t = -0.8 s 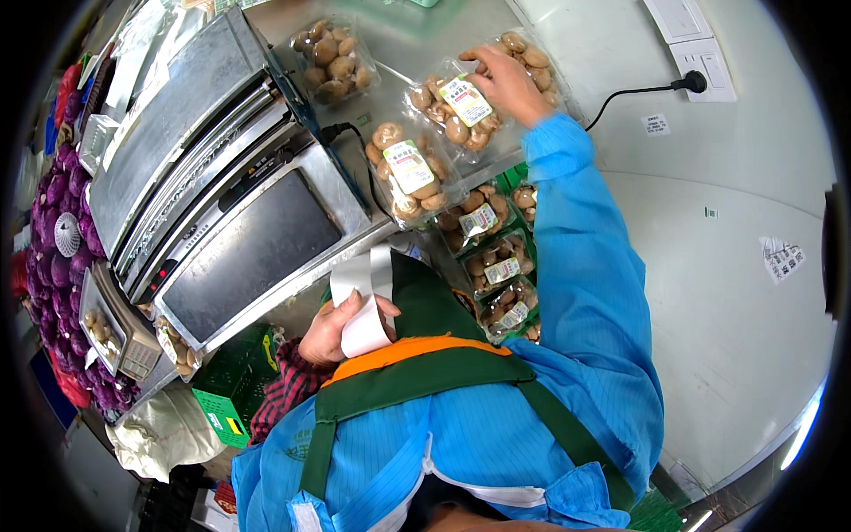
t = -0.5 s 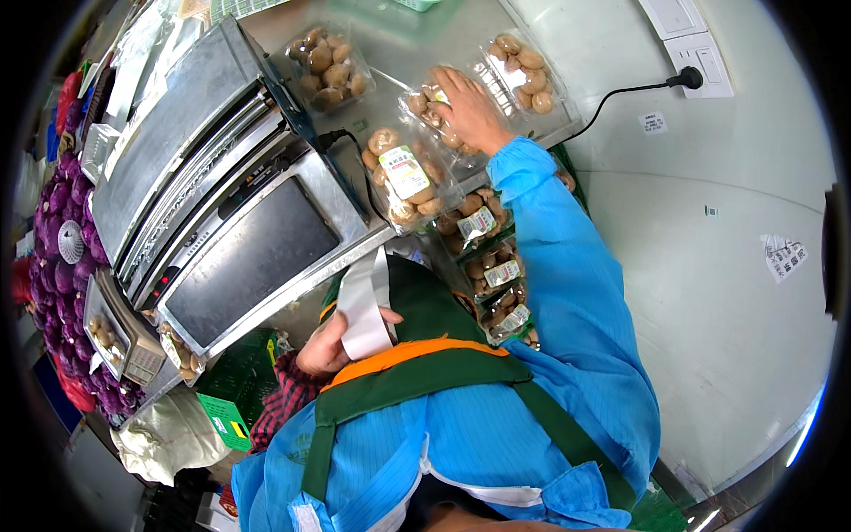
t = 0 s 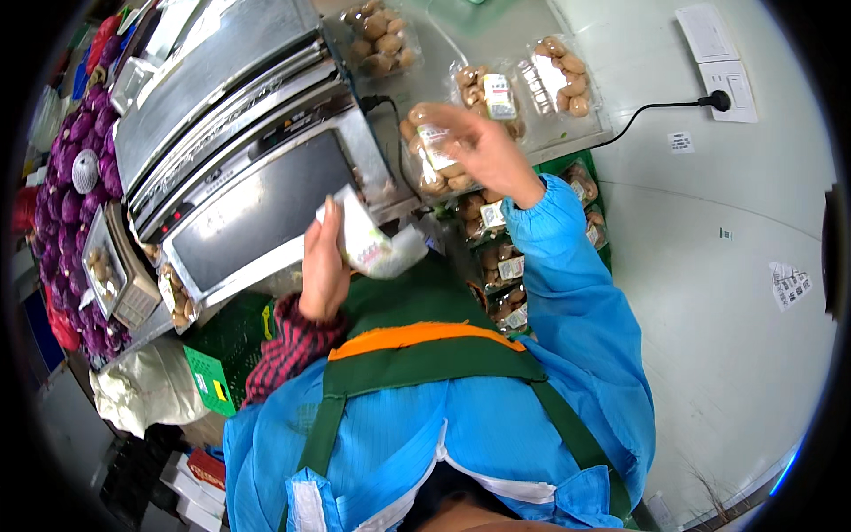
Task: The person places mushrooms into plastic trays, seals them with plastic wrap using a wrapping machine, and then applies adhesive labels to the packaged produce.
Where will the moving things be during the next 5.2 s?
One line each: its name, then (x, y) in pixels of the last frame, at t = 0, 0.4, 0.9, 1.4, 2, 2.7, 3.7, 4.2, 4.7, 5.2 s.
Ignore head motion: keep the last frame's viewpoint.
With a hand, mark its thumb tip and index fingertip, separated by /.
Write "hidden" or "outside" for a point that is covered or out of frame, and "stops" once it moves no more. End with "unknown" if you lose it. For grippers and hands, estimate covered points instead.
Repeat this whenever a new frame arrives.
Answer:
white strip of adhesive labels: (370, 242) (348, 201) (331, 237) (362, 252) (394, 222) (411, 215) (425, 229) (425, 244) (442, 262) (476, 289)
white and green product label: hidden (361, 197) (395, 51) (374, 30) stops
white and green product label: hidden hidden hidden hidden (411, 245) (582, 78) (571, 73) (578, 76) (585, 79) (585, 79)
left hand: (331, 202)/(360, 197) (335, 181)/(365, 179) (288, 207)/(316, 208) (357, 278)/(386, 281) (380, 190)/(404, 197) (370, 169)/(395, 184) (415, 201)/(427, 208) (417, 227)/(426, 237) (422, 273)/(416, 287) (510, 240)/(510, 248)
right hand: (437, 149)/(429, 110) (387, 216)/(375, 203) (399, 31)/(400, 27) (385, 46)/(380, 16) (428, 240)/(415, 222) (586, 61)/(582, 54) (584, 75)/(582, 74) (568, 62)/(566, 56) (555, 113)/(574, 113) (430, 343)/(435, 321)

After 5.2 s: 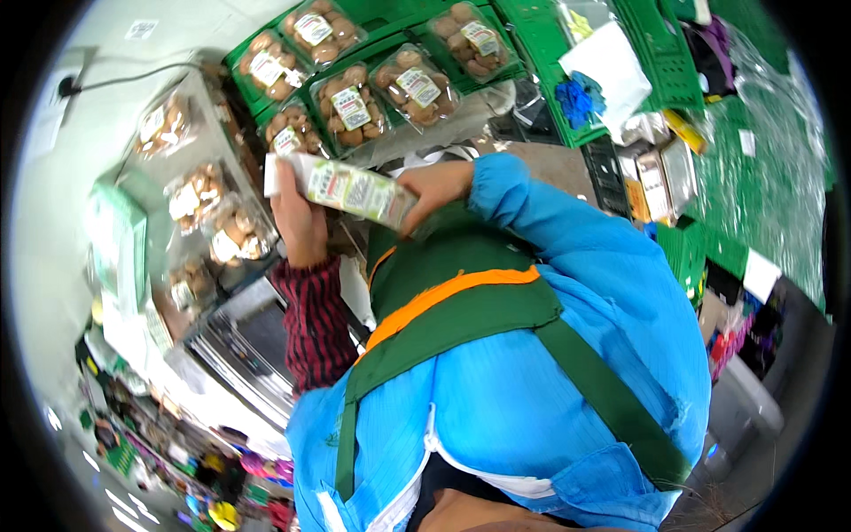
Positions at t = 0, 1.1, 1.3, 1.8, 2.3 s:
white strip of adhesive labels: (340, 186) (406, 328) (405, 373) (418, 397) (420, 376)
left hand: (279, 165)/(296, 153) (382, 343)/(382, 324) (384, 389)/(383, 375) (390, 421)/(386, 407) (396, 392)/(395, 373)
right hand: (408, 236)/(391, 223) (425, 309)/(424, 308) (427, 358)/(420, 358) (438, 389)/(425, 377) (429, 316)/(410, 306)

